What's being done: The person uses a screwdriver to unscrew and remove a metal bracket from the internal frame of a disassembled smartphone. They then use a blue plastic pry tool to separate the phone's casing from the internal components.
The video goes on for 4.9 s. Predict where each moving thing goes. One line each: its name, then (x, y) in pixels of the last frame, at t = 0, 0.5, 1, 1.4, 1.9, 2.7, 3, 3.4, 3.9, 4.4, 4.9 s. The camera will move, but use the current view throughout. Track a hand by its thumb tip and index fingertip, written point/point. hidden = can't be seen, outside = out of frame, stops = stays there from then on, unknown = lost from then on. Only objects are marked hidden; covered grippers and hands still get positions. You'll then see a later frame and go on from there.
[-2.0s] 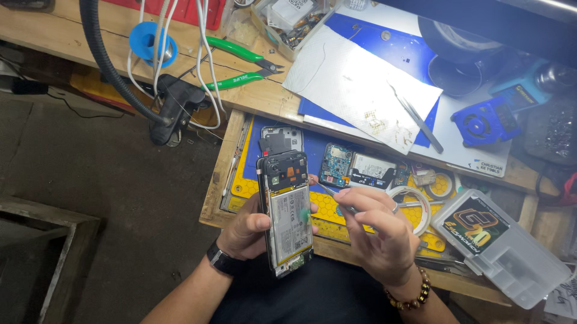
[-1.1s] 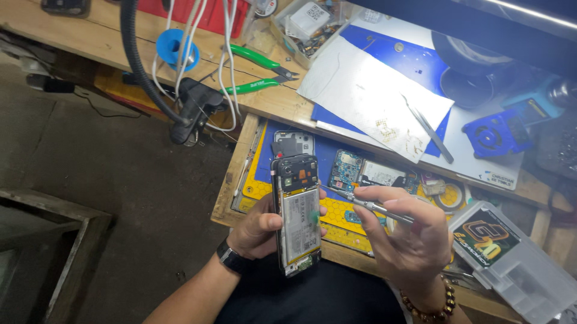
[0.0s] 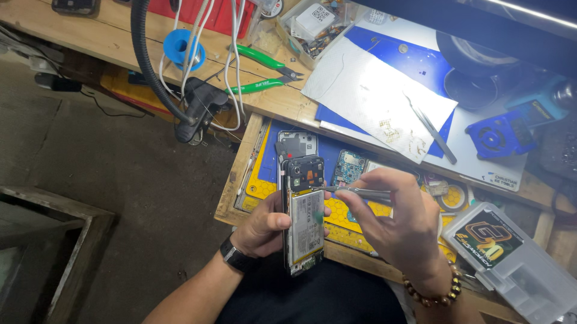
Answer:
opened smartphone with exposed battery: (304, 216) (301, 214) (302, 216) (304, 217) (304, 215) (244, 175) (230, 167) (235, 173) (241, 176) (253, 184) (309, 215)
silver screwdriver with red cap: (358, 192) (356, 189) (357, 186) (360, 189) (362, 188) (359, 183) (334, 194) (329, 196) (329, 193) (342, 187) (363, 185)
left hand: (287, 218)/(319, 184) (285, 215)/(318, 183) (285, 215)/(317, 182) (289, 218)/(320, 185) (290, 217)/(320, 185) (230, 185)/(256, 139) (212, 180)/(239, 133) (219, 184)/(245, 138) (222, 187)/(258, 145) (237, 193)/(265, 148) (292, 212)/(326, 184)
right hand: (339, 190)/(367, 167) (342, 196)/(362, 169) (341, 189)/(369, 161) (340, 186)/(368, 161) (345, 189)/(375, 163) (344, 186)/(366, 165) (322, 195)/(339, 181) (316, 196)/(330, 183) (315, 193)/(329, 180) (335, 189)/(352, 173) (362, 189)/(389, 171)

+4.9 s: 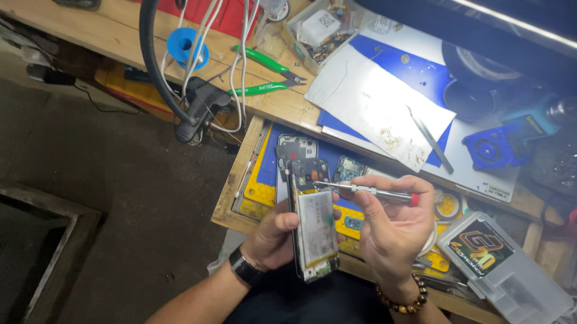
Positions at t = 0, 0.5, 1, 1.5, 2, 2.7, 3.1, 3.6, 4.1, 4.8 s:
opened smartphone with exposed battery: (314, 221) (324, 229) (323, 229) (323, 228) (323, 228) (324, 228) (324, 227) stops
silver screwdriver with red cap: (368, 192) (361, 190) (360, 190) (360, 190) (360, 190) (361, 191) (361, 192) (375, 196) (384, 194) (383, 194)
left hand: (298, 216)/(330, 190) (307, 222)/(342, 199) (307, 222)/(342, 199) (307, 221)/(340, 198) (307, 220)/(341, 198) (309, 221)/(342, 198) (310, 220)/(343, 198) (321, 229)/(340, 199) (324, 230)/(339, 194) (324, 230)/(338, 194)
right hand: (367, 196)/(394, 179) (358, 193)/(383, 179) (356, 194)/(381, 181) (357, 196)/(381, 183) (357, 195)/(381, 182) (355, 196)/(382, 183) (353, 196)/(381, 183) (366, 205)/(397, 180) (378, 198)/(406, 178) (375, 191)/(401, 175)

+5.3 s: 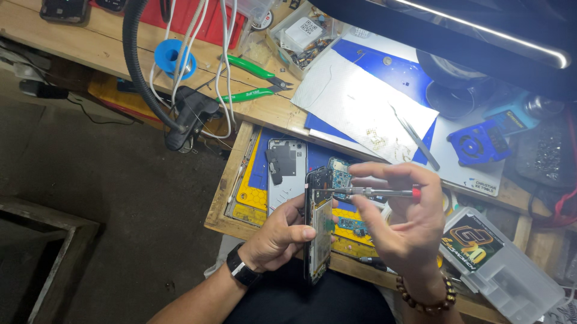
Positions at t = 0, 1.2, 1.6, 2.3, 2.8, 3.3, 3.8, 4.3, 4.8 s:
opened smartphone with exposed battery: (318, 226) (319, 224) (290, 205) (211, 175) (265, 203) (303, 226) (307, 233) stops
silver screwdriver with red cap: (369, 192) (369, 187) (388, 175) (319, 198) (360, 190) (348, 188) (347, 186) (348, 190) (348, 191)
left hand: (314, 229)/(331, 196) (312, 224)/(330, 195) (272, 211)/(307, 180) (188, 187)/(227, 137) (240, 208)/(283, 165) (278, 225)/(321, 193) (288, 231)/(327, 199) stops
right hand: (361, 200)/(392, 173) (363, 188)/(386, 172) (375, 175)/(410, 156) (306, 198)/(319, 184) (355, 192)/(381, 175) (346, 190)/(366, 175) (346, 189)/(367, 175) (348, 192)/(368, 177) (347, 194)/(370, 181)

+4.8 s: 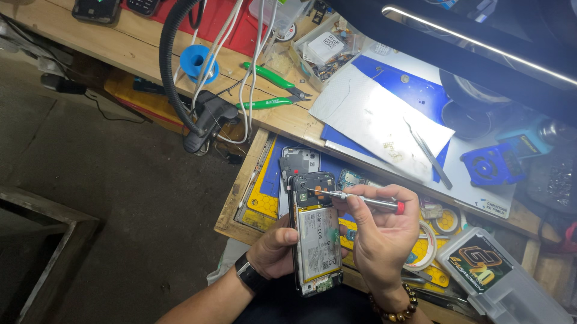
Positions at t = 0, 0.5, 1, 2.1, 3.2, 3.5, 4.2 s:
silver screwdriver with red cap: (358, 198) (361, 202) (358, 203) (365, 180) (371, 181) (373, 182) (375, 189)
left hand: (298, 230)/(338, 205) (296, 229)/(335, 203) (295, 230)/(334, 204) (307, 218)/(341, 208) (312, 224)/(342, 209) stops
right hand: (357, 201)/(379, 190) (355, 204)/(382, 192) (352, 206)/(380, 194) (352, 184)/(369, 161) (361, 185)/(374, 158) (361, 179)/(382, 157) (360, 189)/(382, 169)

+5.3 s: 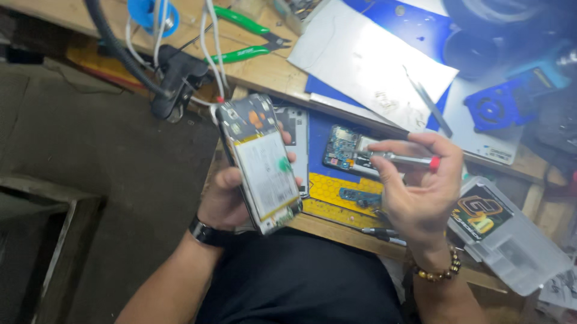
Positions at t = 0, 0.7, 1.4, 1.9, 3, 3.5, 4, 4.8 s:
opened smartphone with exposed battery: (260, 164) (223, 156) (250, 175) (295, 194) (224, 159) (224, 165) (224, 167) (252, 159)
silver screwdriver with red cap: (395, 157) (321, 174) (358, 173) (369, 168) (323, 175) (292, 154) (278, 191) hidden
small black phone bracket: (277, 143) (277, 143) (277, 143) (277, 143) (277, 143) (277, 143) (300, 152) (341, 169)
left hand: (236, 175)/(279, 131) (200, 174)/(244, 115) (229, 189)/(267, 135) (268, 195)/(313, 155) (199, 174)/(253, 130) (197, 173)/(240, 127) (197, 177)/(244, 131) (232, 166)/(257, 121)
right hand: (380, 157)/(414, 133) (311, 175)/(328, 159) (351, 176)/(377, 155) (367, 169)/(395, 152) (325, 179)/(331, 175) (291, 176)/(297, 168) (276, 167)/(266, 130) (370, 164)/(331, 157)

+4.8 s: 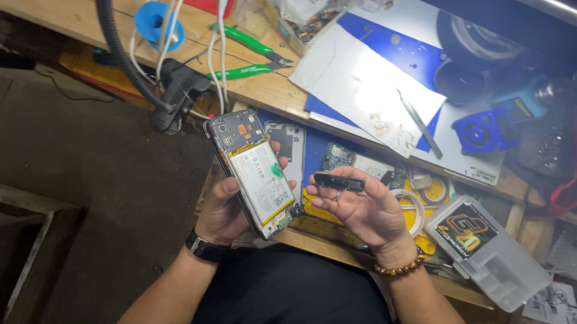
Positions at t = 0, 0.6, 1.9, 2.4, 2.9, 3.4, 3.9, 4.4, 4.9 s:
opened smartphone with exposed battery: (254, 174) (270, 167) (274, 170) (272, 167) (278, 168) (282, 169) (279, 172) (276, 172) (271, 168)
small black phone bracket: (339, 183) (334, 202) (305, 219) (302, 214) (310, 211) (313, 212) (314, 219) (311, 221) (304, 214)
left hand: (236, 182)/(259, 135) (256, 177)/(278, 131) (269, 186)/(283, 132) (259, 178)/(280, 131) (267, 175)/(290, 137) (271, 175)/(288, 136) (268, 184)/(290, 136) (262, 181)/(289, 133) (255, 175)/(281, 132)
right hand: (371, 181)/(332, 172) (330, 214)/(327, 192) (297, 236)/(317, 203) (303, 226)/(312, 211) (310, 221)/(315, 213) (309, 226)/(312, 215) (313, 227)/(315, 222) (323, 216)/(324, 209) (316, 208)/(317, 202)

